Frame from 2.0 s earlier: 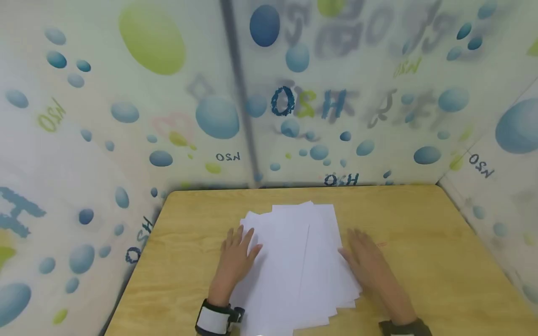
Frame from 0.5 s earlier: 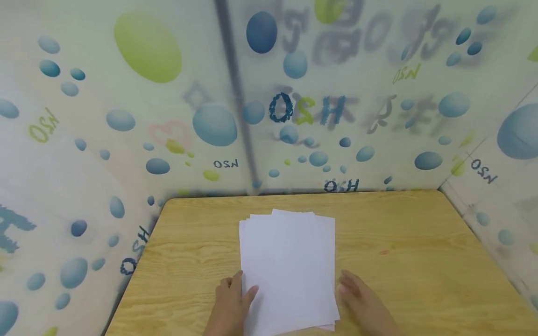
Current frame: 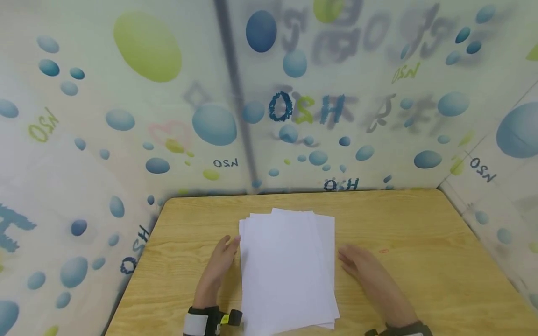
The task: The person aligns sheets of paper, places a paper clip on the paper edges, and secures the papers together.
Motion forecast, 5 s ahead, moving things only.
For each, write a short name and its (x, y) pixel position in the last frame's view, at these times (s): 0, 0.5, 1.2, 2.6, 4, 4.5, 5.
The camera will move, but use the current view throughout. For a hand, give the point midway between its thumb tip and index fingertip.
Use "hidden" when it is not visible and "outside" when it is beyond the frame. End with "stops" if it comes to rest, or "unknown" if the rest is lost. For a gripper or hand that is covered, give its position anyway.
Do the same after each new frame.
stack of white paper sheets: (288, 271) (289, 270) (289, 269) (295, 266) (298, 269) (301, 270) (308, 269)
left hand: (228, 237) (243, 229) (238, 245) (253, 231) (253, 241) (257, 243) (260, 244)
right hand: (339, 248) (323, 241) (333, 250) (329, 237) (335, 245) stops

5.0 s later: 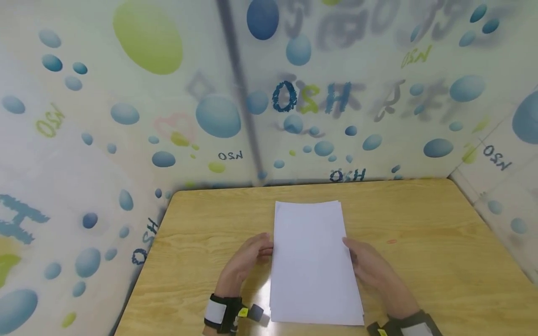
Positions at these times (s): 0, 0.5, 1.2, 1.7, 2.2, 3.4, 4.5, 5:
stack of white paper sheets: (314, 260) (311, 261) (311, 262) (310, 229) (318, 207) (317, 214) (318, 225) (319, 227)
left hand: (266, 236) (268, 237) (278, 243) (277, 221) (283, 216) (280, 220) (268, 203) (268, 202)
right hand: (340, 239) (337, 241) (336, 244) (342, 222) (344, 220) (341, 225) (362, 209) (364, 206)

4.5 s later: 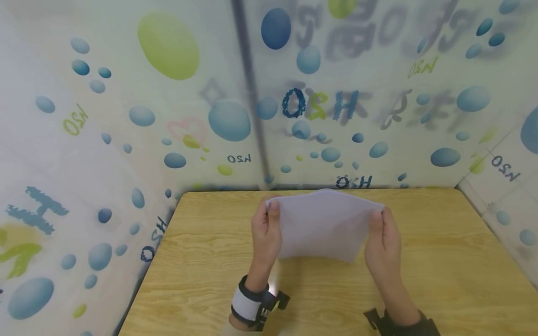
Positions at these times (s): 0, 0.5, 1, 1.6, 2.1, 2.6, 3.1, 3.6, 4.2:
stack of white paper sheets: (324, 227) (325, 228) (325, 228) (324, 227) (326, 228) (325, 226) (325, 224) (326, 224) (327, 252)
left hand: (276, 203) (276, 203) (274, 207) (277, 207) (276, 207) (276, 206) (279, 206) (279, 205) (283, 212)
right hand: (368, 212) (369, 209) (370, 211) (364, 217) (369, 215) (369, 212) (366, 211) (364, 215) (364, 228)

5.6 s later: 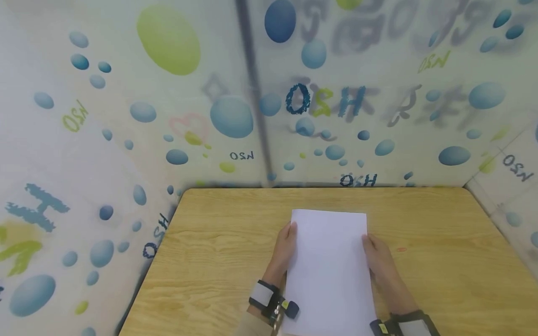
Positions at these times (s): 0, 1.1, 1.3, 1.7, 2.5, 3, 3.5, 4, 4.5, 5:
small pink paper clip: (402, 249) (402, 249) (402, 249) (401, 248) (375, 227) (358, 213) (320, 206) (303, 208) (298, 210) (296, 210)
right hand: (363, 235) (400, 245) (400, 250) (400, 251) (389, 234) (358, 213) (317, 204) (301, 206) (297, 209) (296, 209)

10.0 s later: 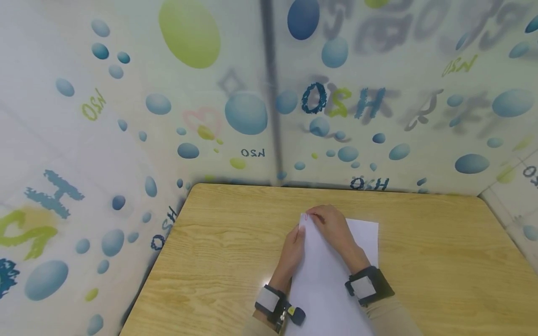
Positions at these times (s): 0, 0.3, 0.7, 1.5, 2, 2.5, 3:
left hand: (301, 225) (300, 224) (300, 224) (295, 223) (296, 237) stops
right hand: (305, 215) (305, 215) (326, 212) (362, 241) (371, 240) (368, 249) (368, 253)

